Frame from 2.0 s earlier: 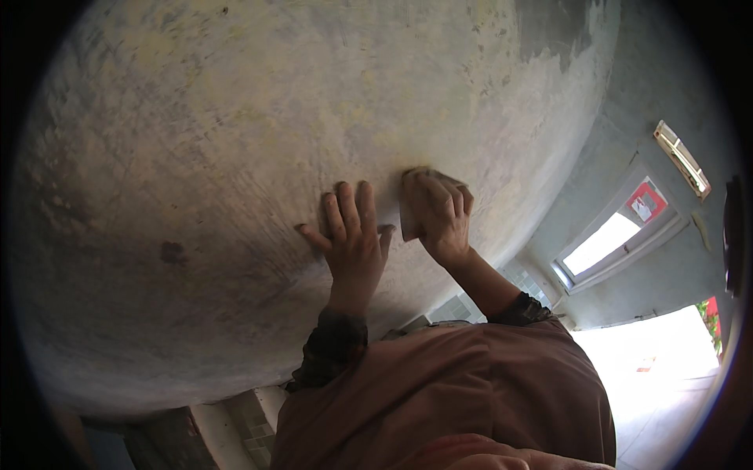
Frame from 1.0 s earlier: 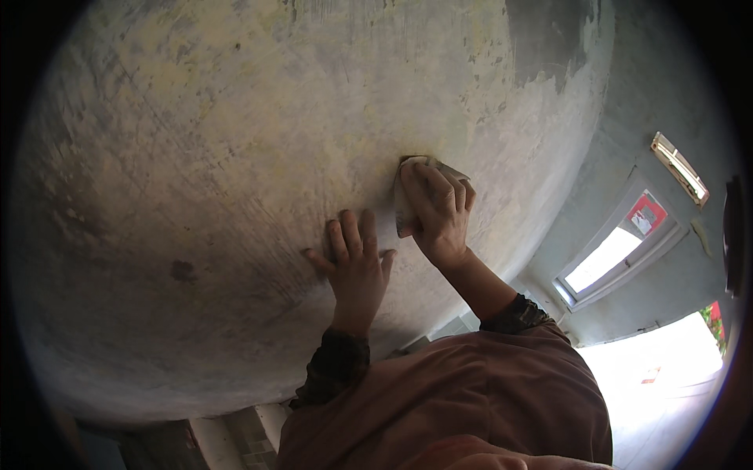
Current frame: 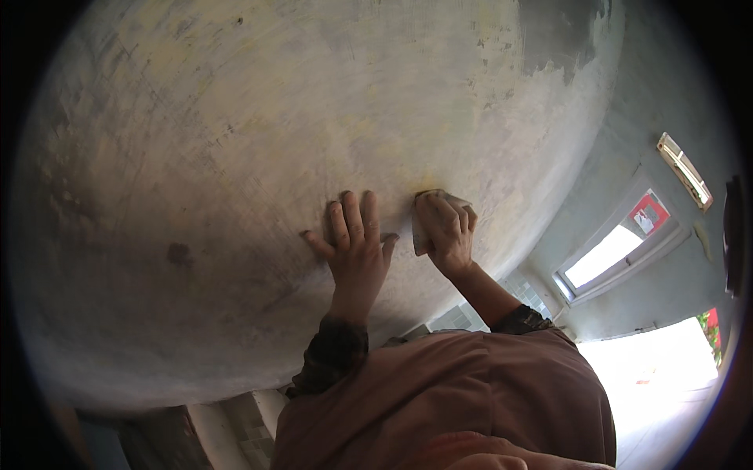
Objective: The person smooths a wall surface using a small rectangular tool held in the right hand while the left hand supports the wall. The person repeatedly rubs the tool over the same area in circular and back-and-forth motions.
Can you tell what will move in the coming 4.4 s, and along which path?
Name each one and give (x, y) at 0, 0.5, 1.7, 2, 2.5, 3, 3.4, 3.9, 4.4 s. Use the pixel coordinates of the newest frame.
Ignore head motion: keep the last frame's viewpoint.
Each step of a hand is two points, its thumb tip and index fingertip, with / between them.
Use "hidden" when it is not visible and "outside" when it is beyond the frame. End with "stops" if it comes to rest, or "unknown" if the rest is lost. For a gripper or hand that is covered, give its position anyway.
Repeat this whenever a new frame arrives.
folded piece of sandpaper: (434, 219) (424, 221) (345, 277) (326, 269) (280, 293) (262, 279) (258, 275) (246, 262) (229, 265)
left hand: (390, 236)/(366, 196) (389, 239)/(371, 199) (304, 299)/(256, 283) (300, 304)/(245, 291) (302, 308)/(267, 285) (301, 304)/(271, 285) (235, 284)/(211, 263) (223, 282)/(197, 262) (222, 284)/(200, 263)
right hand: (414, 227)/(418, 193) (407, 225)/(408, 200) (339, 280)/(322, 259) (321, 282)/(306, 259) (269, 301)/(253, 272) (253, 301)/(242, 264) (254, 298)/(241, 262) (247, 274)/(229, 260) (222, 298)/(217, 251)

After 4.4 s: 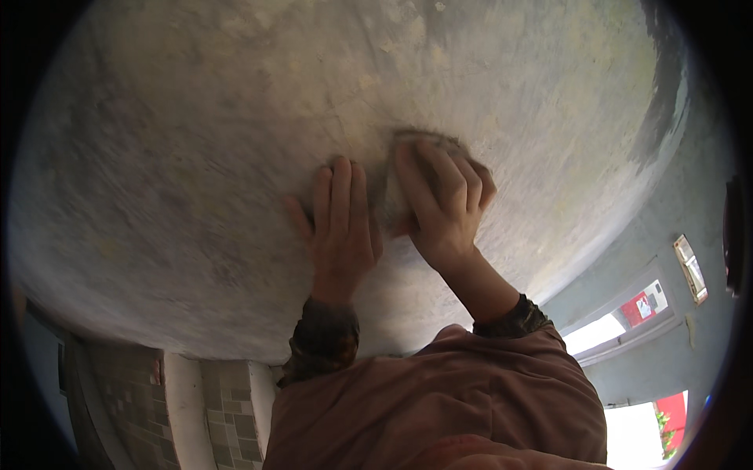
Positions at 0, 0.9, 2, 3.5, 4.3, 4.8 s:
folded piece of sandpaper: (424, 181) (415, 196) (424, 204) (437, 234) (453, 244) (501, 233)
left hand: (365, 205)/(351, 166) (365, 209)/(350, 170) (358, 207)/(345, 171) (354, 208)/(338, 169) (354, 214)/(327, 171) (365, 208)/(325, 163)
right hand: (383, 218)/(406, 160) (371, 228)/(395, 166) (388, 237)/(408, 187) (404, 244)/(423, 200) (426, 250)/(440, 208) (485, 240)/(502, 213)

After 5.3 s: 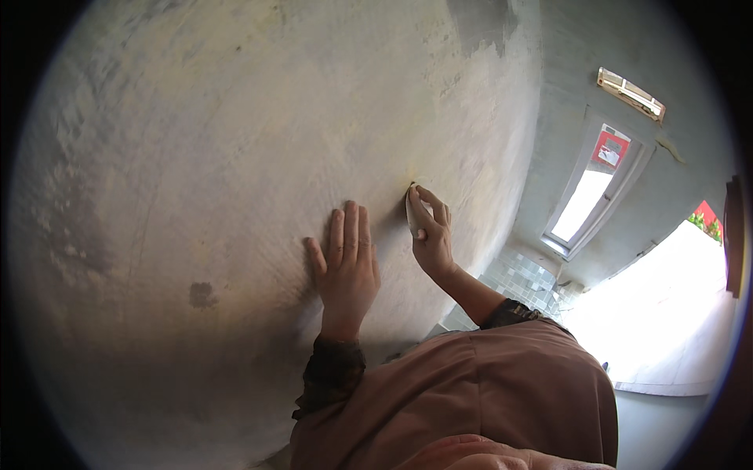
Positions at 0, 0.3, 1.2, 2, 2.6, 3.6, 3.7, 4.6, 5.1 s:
folded piece of sandpaper: (418, 209) (436, 183) (455, 111) (453, 122) (452, 109) (459, 142) (456, 148) (465, 138) (456, 160)
left hand: (368, 246)/(358, 210) (396, 206)/(395, 170) (404, 201)/(400, 168) (404, 203)/(402, 170) (411, 166)/(416, 127) (426, 140)/(435, 97) stops
right hand: (419, 217)/(412, 190) (428, 189)/(425, 163) (448, 127)/(450, 90) (447, 126)/(446, 94) (442, 126)/(447, 88) (455, 152)/(452, 130) (453, 156)/(451, 133) (465, 151)/(460, 122) (457, 166)/(450, 136)

